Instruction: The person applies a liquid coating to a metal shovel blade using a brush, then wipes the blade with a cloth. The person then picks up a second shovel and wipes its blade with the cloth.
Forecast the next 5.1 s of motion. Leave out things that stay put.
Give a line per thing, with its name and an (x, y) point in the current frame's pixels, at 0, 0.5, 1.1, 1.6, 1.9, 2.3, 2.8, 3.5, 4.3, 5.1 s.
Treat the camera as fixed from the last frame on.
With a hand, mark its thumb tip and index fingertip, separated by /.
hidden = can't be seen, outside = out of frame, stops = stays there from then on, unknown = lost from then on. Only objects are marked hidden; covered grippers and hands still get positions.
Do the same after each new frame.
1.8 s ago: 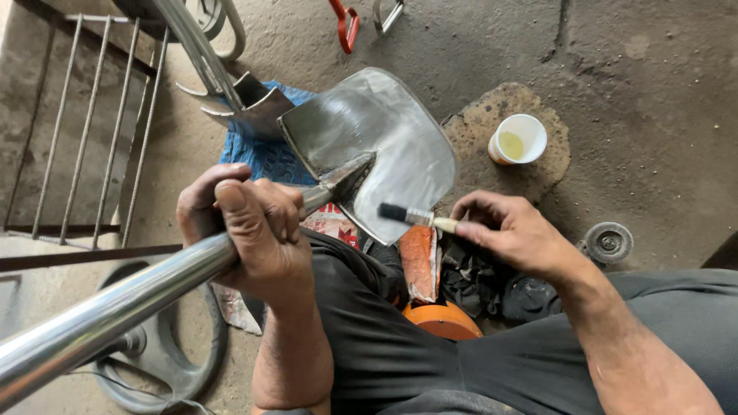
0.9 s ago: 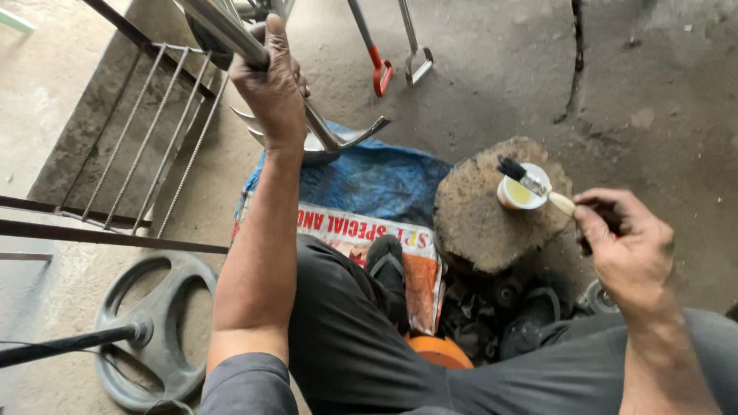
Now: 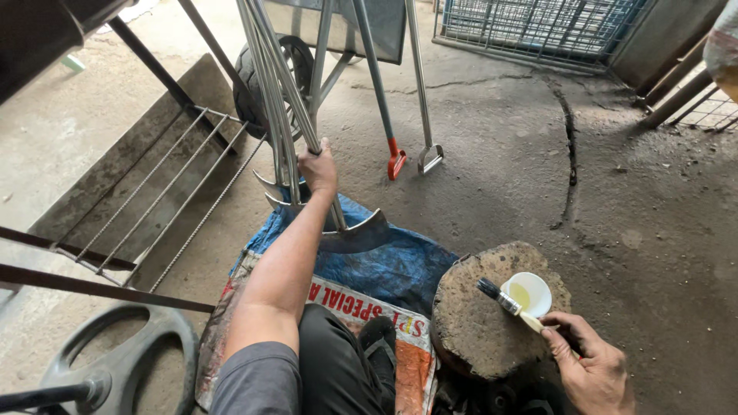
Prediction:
silver steel shovel: (338, 216) (291, 218) (274, 187) (268, 195) (268, 195) (277, 191) (284, 184) (323, 195) stops
small paintbrush: (517, 310) (513, 315) (493, 315) (487, 316) (483, 321) (491, 324) (472, 303) (472, 276) (530, 250) (614, 256)
white plastic cup: (526, 296) (526, 296) (526, 296) (526, 296) (526, 296) (526, 296) (526, 296) (526, 296) (526, 296) (629, 282)
left hand: (325, 139)/(322, 150) (285, 138)/(281, 142) (277, 117)/(271, 119) (276, 124)/(271, 125) (277, 127)/(275, 130) (285, 123)/(278, 124) (291, 129)/(279, 121) (308, 160)/(289, 148) (582, 322)/(604, 291) (548, 288)/(562, 262)
right hand: (549, 333)/(550, 317) (539, 330)/(539, 313) (488, 295)/(486, 286) (467, 301)/(460, 290) (472, 302)/(471, 287) (497, 311)/(497, 301) (487, 296)/(485, 284) (501, 281)/(502, 261) (547, 263)/(571, 272) (644, 295)/(660, 289)

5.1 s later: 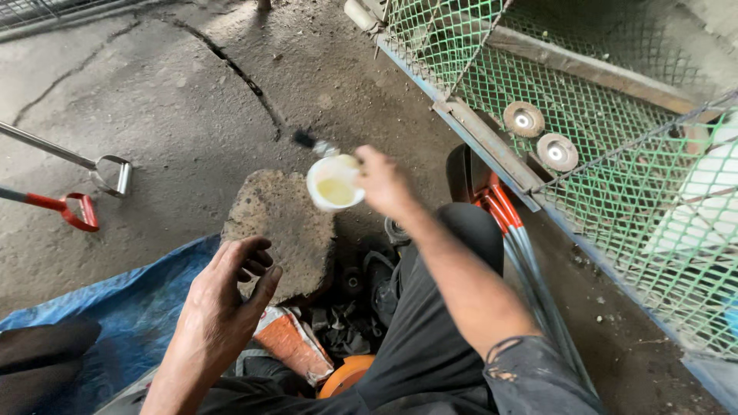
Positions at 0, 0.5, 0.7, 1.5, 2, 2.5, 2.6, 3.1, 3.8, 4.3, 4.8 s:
small paintbrush: (330, 152) (587, 52) (616, 60) (617, 67) (542, 120) (531, 128) (532, 139) stops
white plastic cup: (336, 183) (539, 78) (565, 72) (546, 76) stops
orange and grey shovel: (507, 240) (507, 240) (507, 240) (507, 240) (507, 240) (507, 240) (507, 240) (507, 240) (503, 230) (439, 234) (379, 223)
left hand: (277, 275)/(265, 243) (277, 301)/(263, 258) (276, 300)/(262, 253) (291, 300)/(287, 261) (291, 292)/(292, 248) (298, 282)/(296, 243) (296, 283)/(293, 246) (290, 286)/(285, 249) (281, 296)/(271, 257) (266, 303)/(254, 271) (261, 302)/(245, 284)
right hand: (355, 175)/(359, 162) (562, 87)/(569, 79) (587, 84)/(594, 76) (600, 78)/(606, 83) (534, 138)/(548, 128) (521, 143)/(539, 131) (515, 153)/(529, 145) (514, 275)/(522, 263) (517, 279)/(534, 262) (470, 283)/(483, 262) (449, 250)/(452, 222)

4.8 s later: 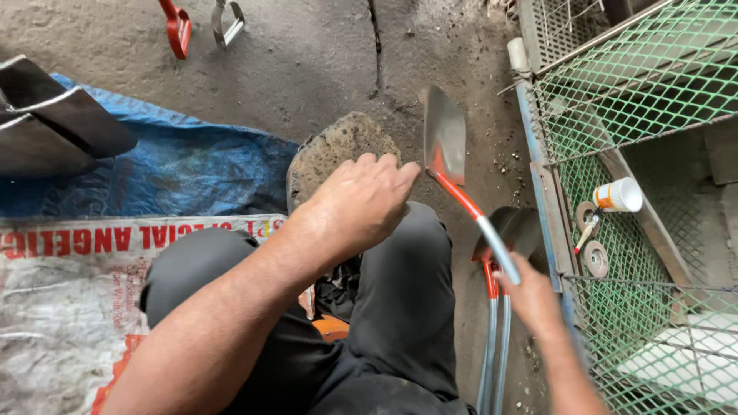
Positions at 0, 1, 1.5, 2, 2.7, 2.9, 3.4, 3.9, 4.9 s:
orange and grey shovel: (475, 213) (444, 160) (386, 207) (354, 153) (367, 166) (370, 154) (373, 142) (380, 158) (349, 126)
dark cloth rag: (338, 288) (338, 288) (338, 288) (338, 288) (367, 246) (412, 241) (423, 185) (434, 211) (400, 168)
left hand: (402, 207)/(402, 182) (425, 161)/(426, 122) (417, 159)/(417, 140) (427, 88)/(400, 103) (451, 98)/(438, 96) (449, 78)/(432, 86) (423, 48)/(415, 74) (413, 55)/(406, 69) (414, 33)/(402, 42)
right hand: (496, 273)/(509, 253) (546, 140)/(555, 133) (420, 130)/(429, 127) (348, 235)/(373, 222) (368, 226)/(372, 221) (419, 241)/(420, 222) (394, 196)/(411, 186) (412, 219)/(429, 199) (367, 160)/(379, 152)

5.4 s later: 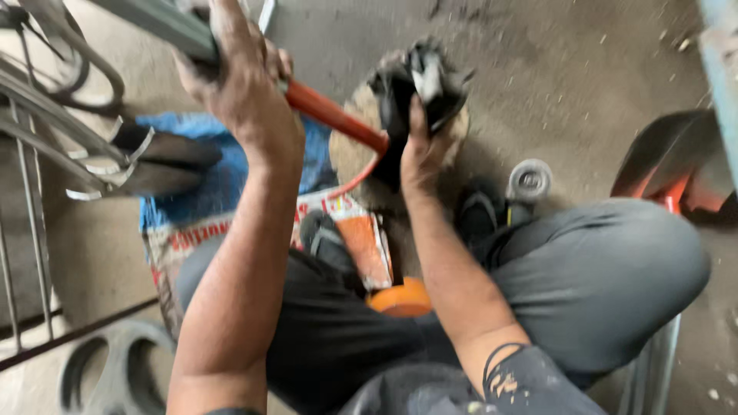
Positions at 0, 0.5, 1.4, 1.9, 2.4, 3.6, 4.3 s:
orange and grey shovel: (311, 104) (321, 104) (226, 122) (219, 142) (226, 152) (299, 190) (307, 160)
dark cloth rag: (417, 95) (434, 112) (375, 157) (391, 154) (408, 119) (341, 184) (354, 190)
left hand: (225, 9)/(221, 24) (244, 11)/(246, 19) outside/(9, 116) outside/(8, 140) outside/(18, 138) (136, 98)/(186, 161) (156, 105)/(177, 113)
right hand: (416, 114)/(430, 99) (431, 125)/(443, 105) (377, 160)/(396, 149) (391, 142)/(403, 130) (411, 113)/(432, 98) (331, 198)/(314, 167) (364, 208)/(356, 186)

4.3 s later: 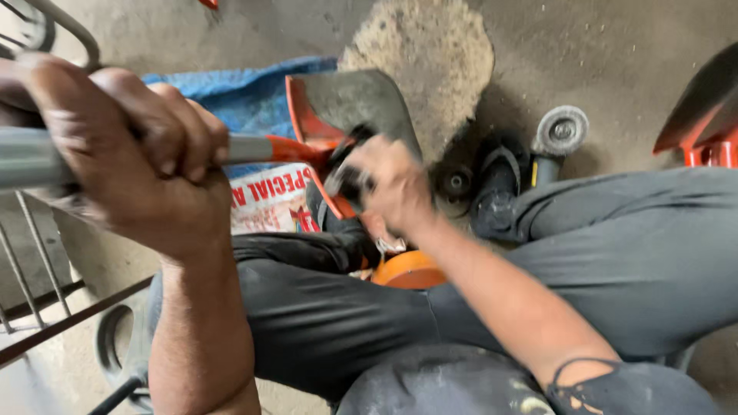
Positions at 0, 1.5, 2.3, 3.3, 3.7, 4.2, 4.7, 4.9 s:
orange and grey shovel: (279, 149) (244, 182) (251, 193) (282, 173) (283, 188) (269, 196) (253, 194) (271, 191)
dark cloth rag: (355, 171) (400, 113) (368, 225) (376, 216) (390, 227) (366, 143) (391, 145) (327, 112)
left hand: (75, 104)/(112, 109) (162, 98)/(170, 134) (136, 106)/(158, 136) (168, 132)/(123, 135) (157, 121)/(153, 135) (152, 136)/(173, 167) (150, 186)/(173, 196) (206, 193)/(227, 222)
right hand: (369, 188)/(358, 165) (431, 92)/(417, 88) (370, 220)/(366, 194) (379, 219)/(370, 197) (391, 211)/(377, 191) (361, 124)/(361, 97) (378, 133)/(376, 108) (327, 122)/(327, 97)

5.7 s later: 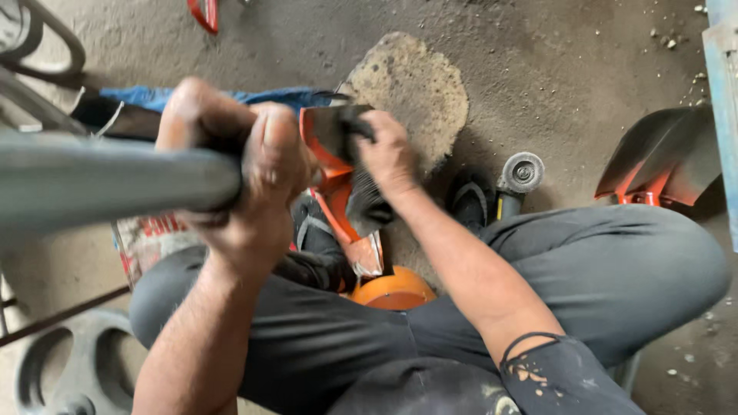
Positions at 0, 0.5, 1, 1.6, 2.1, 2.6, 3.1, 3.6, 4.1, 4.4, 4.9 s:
orange and grey shovel: (323, 175) (321, 179) (310, 172) (331, 165) (319, 161) (318, 170) (334, 168) (336, 164) (325, 158) (339, 152) (352, 159)
dark cloth rag: (363, 167) (338, 127) (393, 223) (368, 212) (381, 214) (388, 200) (376, 113) (377, 142) (412, 164) (359, 189) (363, 197)
left hand: (275, 112)/(252, 144) (299, 125)/(271, 152) (234, 76)/(221, 120) (264, 78)/(250, 121) (237, 75)/(222, 115) (234, 90)/(218, 121) (267, 115)/(263, 146) (261, 126)/(248, 152) (255, 122)/(239, 145) (286, 83)/(267, 119) (323, 95)/(296, 134)
right hand: (358, 134)/(363, 116) (336, 105)/(335, 85) (379, 202)/(382, 188) (367, 203)/(361, 189) (380, 199)/(371, 186) (389, 186)/(387, 169) (366, 103)/(378, 78) (355, 128)/(368, 110) (397, 162)/(380, 148) (336, 197)/(343, 170) (352, 203)/(345, 178)

